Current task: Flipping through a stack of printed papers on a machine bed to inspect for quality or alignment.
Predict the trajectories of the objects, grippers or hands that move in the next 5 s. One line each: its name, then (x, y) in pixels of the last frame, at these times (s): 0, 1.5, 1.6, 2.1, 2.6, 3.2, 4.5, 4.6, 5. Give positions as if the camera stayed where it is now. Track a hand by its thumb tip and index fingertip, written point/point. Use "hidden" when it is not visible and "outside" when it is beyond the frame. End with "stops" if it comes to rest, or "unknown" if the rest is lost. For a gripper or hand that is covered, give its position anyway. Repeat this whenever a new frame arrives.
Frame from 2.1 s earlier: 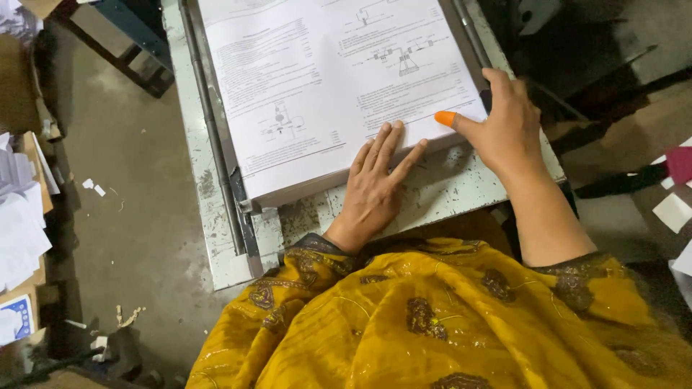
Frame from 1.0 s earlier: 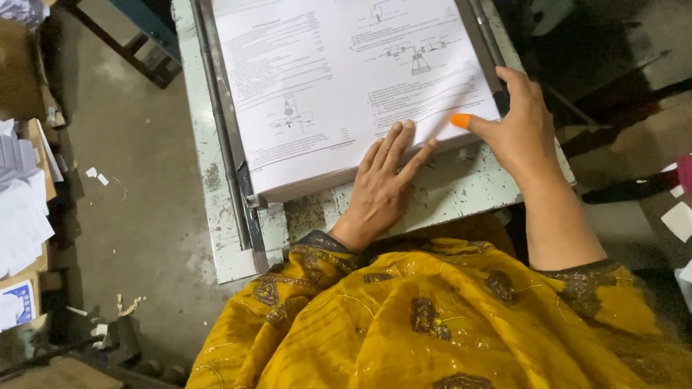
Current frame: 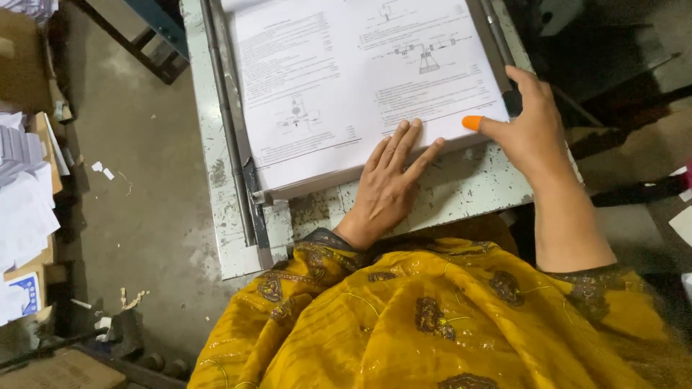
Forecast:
stack of printed sheets: (365, 82) (358, 66) (366, 86) (361, 67) (362, 67) (359, 66) (365, 82) (365, 68) (364, 70)

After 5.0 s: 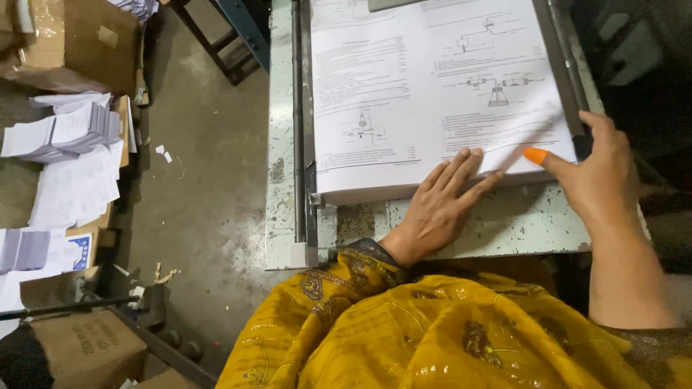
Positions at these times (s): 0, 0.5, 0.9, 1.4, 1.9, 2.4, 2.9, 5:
stack of printed sheets: (435, 97) (436, 98) (439, 96) (436, 146) (435, 146) (415, 152) (390, 192) (390, 192)
printed paper sheet: hidden hidden (439, 92) (431, 61) (431, 61) (423, 38) (422, 63) (428, 99)
left hand: (458, 197)/(497, 173) (454, 201)/(502, 175) (460, 200)/(500, 173) (465, 202)/(506, 172) (467, 202)/(505, 174) (466, 204)/(497, 175) (469, 202)/(489, 177) (469, 204)/(487, 184)
right hand: (535, 155)/(581, 115) (537, 158)/(585, 117) (533, 156)/(584, 118) (541, 159)/(586, 120) (537, 159)/(585, 118) (492, 74)/(486, 65) (498, 136)/(486, 138) (447, 125)/(415, 101)

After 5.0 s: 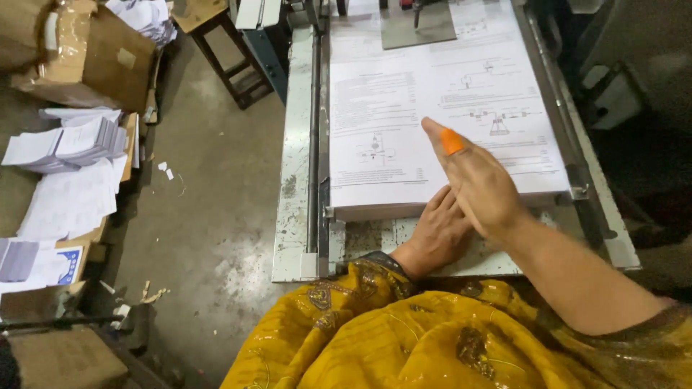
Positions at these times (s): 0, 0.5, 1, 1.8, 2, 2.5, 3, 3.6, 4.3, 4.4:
stack of printed sheets: (400, 211) (400, 211) (400, 211) (400, 211) (400, 211) (400, 211) (440, 130) (440, 134) stops
left hand: (472, 225)/(488, 206) (466, 225)/(485, 206) (461, 219)/(497, 195) (466, 219)/(497, 195) stops
right hand: (459, 144)/(430, 124) (457, 137)/(439, 132) (518, 108)/(500, 103) (544, 171)/(579, 127) (543, 180)/(572, 131) (547, 182)/(578, 135) (535, 180)/(577, 139) stops

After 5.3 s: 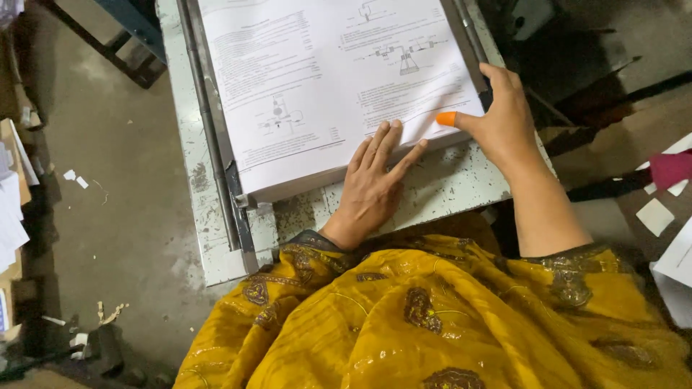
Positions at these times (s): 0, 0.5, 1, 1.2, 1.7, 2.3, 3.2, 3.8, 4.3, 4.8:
stack of printed sheets: (339, 84) (342, 86) (347, 100) (344, 88) stops

